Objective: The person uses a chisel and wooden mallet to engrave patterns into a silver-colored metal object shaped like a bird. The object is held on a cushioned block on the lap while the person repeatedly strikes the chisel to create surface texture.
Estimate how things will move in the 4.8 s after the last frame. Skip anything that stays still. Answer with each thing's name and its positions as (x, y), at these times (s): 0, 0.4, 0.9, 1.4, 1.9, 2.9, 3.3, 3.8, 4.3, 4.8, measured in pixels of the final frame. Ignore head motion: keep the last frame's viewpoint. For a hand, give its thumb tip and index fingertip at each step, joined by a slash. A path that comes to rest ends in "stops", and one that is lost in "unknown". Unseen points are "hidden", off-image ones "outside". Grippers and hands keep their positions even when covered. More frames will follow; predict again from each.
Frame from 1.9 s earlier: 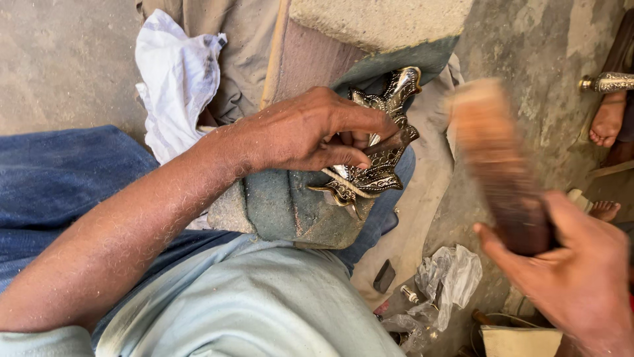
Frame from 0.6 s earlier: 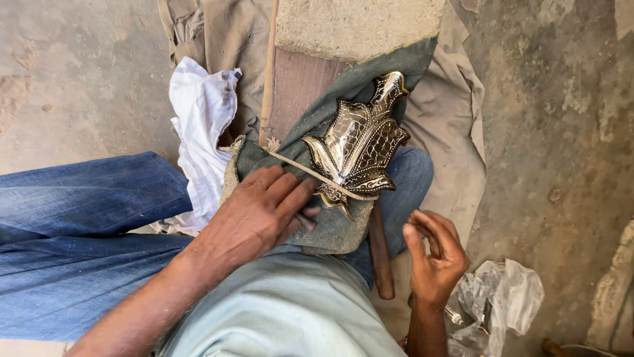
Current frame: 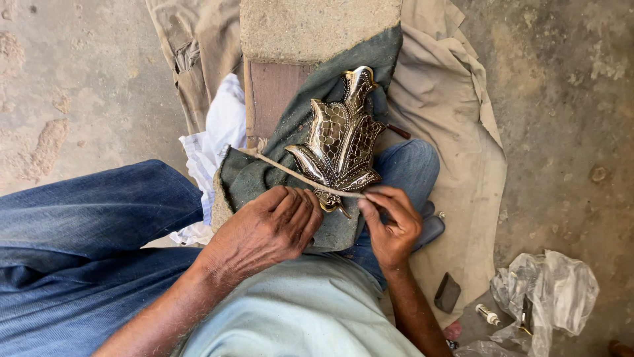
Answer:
wooden mallet stick: (356, 229) (356, 229) (356, 229) (360, 227) (368, 260) (490, 217) (485, 207) (491, 209) (490, 215) (433, 215)
small steel chisel: hidden hidden hidden (286, 178) (357, 167) (385, 187) (385, 186) (385, 184) (385, 188) (381, 188)
engraved silver bird-shaped metal piece: (343, 141) (330, 153) (326, 146) (324, 157) (319, 137) stops
beige rope: (305, 179) (311, 169) (297, 131) (291, 141) stops
left hand: (301, 224)/(307, 195) (309, 236)/(316, 213) (314, 238)/(323, 210) (266, 200)/(288, 168) (351, 193)/(360, 168) (358, 196)/(396, 177) (359, 193)/(393, 175) (363, 199)/(398, 175) (366, 199)/(398, 178) (368, 201)/(397, 177)
right hand: (363, 202)/(370, 194) (362, 128)/(365, 122) (379, 136)/(375, 136) (336, 158)/(333, 148) (355, 250)/(359, 225) (418, 232)/(438, 222) (427, 240)/(437, 227) (436, 243)/(447, 227) (430, 246)/(442, 230) (424, 257)/(431, 239)

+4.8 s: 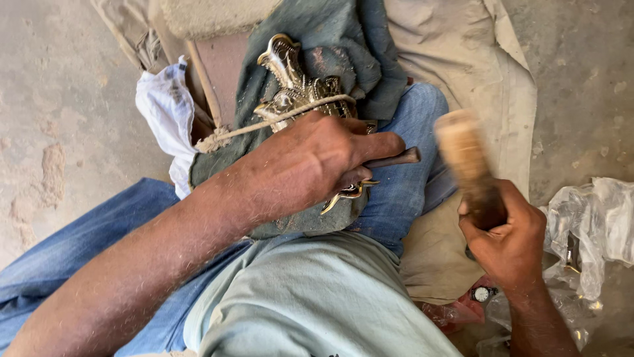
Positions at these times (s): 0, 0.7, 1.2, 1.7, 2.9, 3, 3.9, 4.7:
wooden mallet stick: (470, 171) (543, 178) (472, 195) (535, 203) (568, 213) (551, 200) (458, 212) (462, 209)
small steel chisel: (394, 159) (396, 165) (395, 175) (396, 179) (394, 156) (385, 170) (382, 183) (380, 177)
left hand: (381, 176)/(413, 141) (373, 188)/(405, 152) (374, 194)/(410, 162) (372, 198)/(414, 169) (372, 182)/(404, 144) (367, 190)/(400, 152) (353, 186)/(397, 170) (359, 190)/(396, 162)
right hand: (464, 217)/(471, 197) (472, 222)/(484, 203) (476, 225)/(489, 200) (473, 219)/(491, 206) (483, 214)/(514, 202) (485, 219)/(514, 193) (443, 256)/(462, 245) (441, 249)/(465, 242)

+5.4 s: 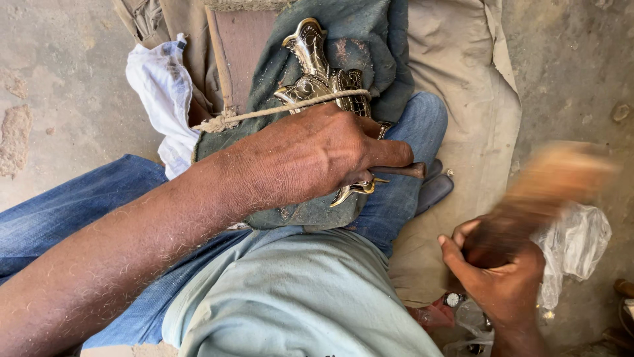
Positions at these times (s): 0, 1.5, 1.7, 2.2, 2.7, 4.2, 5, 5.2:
wooden mallet stick: (535, 203) (489, 198) (459, 195) (564, 202) (523, 213) (476, 190) (533, 169) (469, 181)
small steel chisel: (399, 170) (393, 166) (391, 164) (393, 164) (390, 172) (377, 158) (371, 155) (368, 155)
left hand: (369, 175)/(411, 156) (374, 175)/(410, 149) (367, 166)/(403, 146) (368, 167)/(407, 150) (365, 187)/(410, 160) (361, 177)/(390, 143) (358, 174)/(388, 139) (355, 174)/(383, 140)
right hand: (444, 238)/(459, 236) (447, 237)/(466, 221) (443, 244)/(464, 228) (469, 230)/(483, 226) (450, 244)/(469, 233) (454, 241)/(472, 217) (469, 227)/(492, 204) (467, 235)/(487, 208)

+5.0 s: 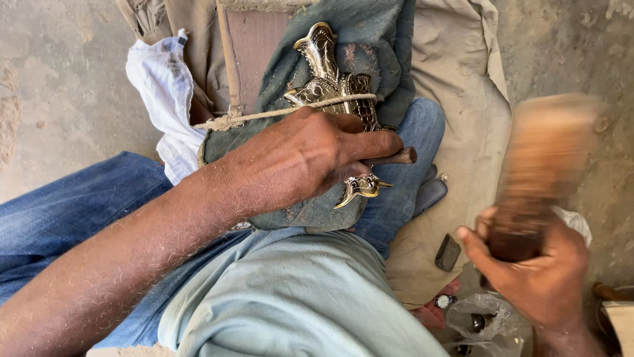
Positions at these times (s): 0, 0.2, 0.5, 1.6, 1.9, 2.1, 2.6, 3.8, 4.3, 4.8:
wooden mallet stick: (535, 178) (471, 187) (502, 190) (465, 213) (508, 201) (492, 204) (514, 210) (480, 209) (560, 206) (534, 200)
small steel chisel: (390, 158) (387, 158) (390, 158) (389, 170) stops
left hand: (377, 176)/(407, 143) (373, 176)/(402, 144) (373, 175)/(404, 143) (371, 184)/(406, 158) (370, 185)/(404, 156) (366, 187)/(403, 157) (370, 190)/(405, 157) (367, 190)/(408, 157) (363, 192)/(403, 159) (363, 185)/(403, 155)
right hand: (472, 231)/(495, 210) (467, 238)/(488, 214) (469, 241)/(491, 220) (457, 253)/(482, 229) (459, 248)/(481, 229) (459, 251)/(481, 231) (465, 246)/(485, 225) (466, 255)/(487, 234) (469, 244)/(483, 242) (472, 250)/(488, 233)

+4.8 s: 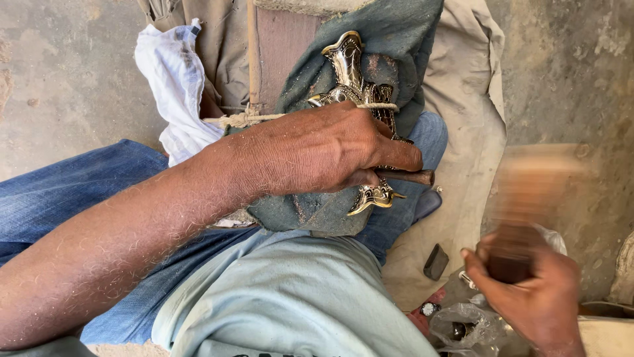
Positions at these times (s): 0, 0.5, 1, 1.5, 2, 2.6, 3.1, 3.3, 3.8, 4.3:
wooden mallet stick: (527, 213) (471, 216) (524, 221) (563, 224) (525, 224) (535, 239) (466, 235) (466, 234) (532, 246) (479, 213)
small steel chisel: (406, 176) (402, 177) (399, 175) (399, 174) (399, 178) (396, 181) (395, 185) (396, 185) (395, 186) (372, 128)
left hand: (379, 190)/(421, 164) (377, 194)/(420, 163) (376, 193)/(414, 168) (378, 196)/(419, 166) (373, 193)/(413, 169) (372, 197)/(416, 175) (370, 201)/(421, 181) (369, 200)/(420, 184) (367, 200)/(418, 185) (365, 154)/(392, 111)
right hand: (466, 256)/(483, 241) (458, 260)/(482, 241) (470, 252)/(494, 235) (477, 252)/(497, 237) (472, 264)/(498, 235) (462, 258)/(484, 248) (453, 269)/(473, 249) (455, 266)/(477, 248) (456, 256)/(478, 242) (437, 241)/(451, 217)

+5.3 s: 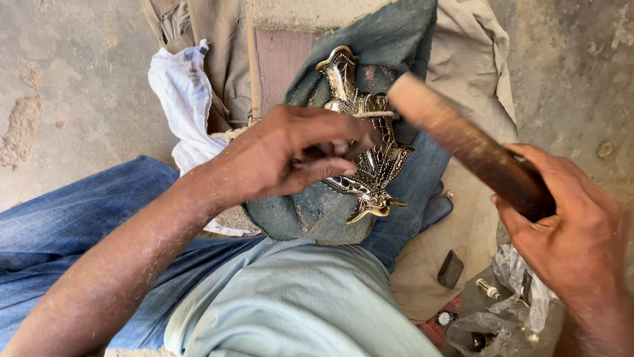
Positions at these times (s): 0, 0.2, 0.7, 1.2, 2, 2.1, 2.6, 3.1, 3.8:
wooden mallet stick: (474, 147) (556, 131) (527, 194) (530, 208) (500, 222) (555, 244) (498, 202) (546, 238) (430, 209)
small steel chisel: (361, 144) (365, 135) (388, 169) (391, 176) (403, 182) (404, 183) (400, 157) (411, 192) (314, 121)
left hand: (356, 172)/(375, 132) (362, 165)/(374, 123) (371, 187)/(402, 157) (374, 195)/(406, 167) (381, 190)/(420, 171) (383, 197)/(419, 174) (382, 182)/(401, 149) (384, 183)/(424, 181) (323, 163)/(318, 118)
right hand: (503, 197)/(521, 153) (498, 186)/(530, 148) (468, 248)/(497, 227) (467, 241)/(488, 229) (442, 266)/(461, 249) (463, 256)/(485, 243) (465, 257)/(489, 244) (446, 250)/(462, 250) (405, 211)/(414, 202)

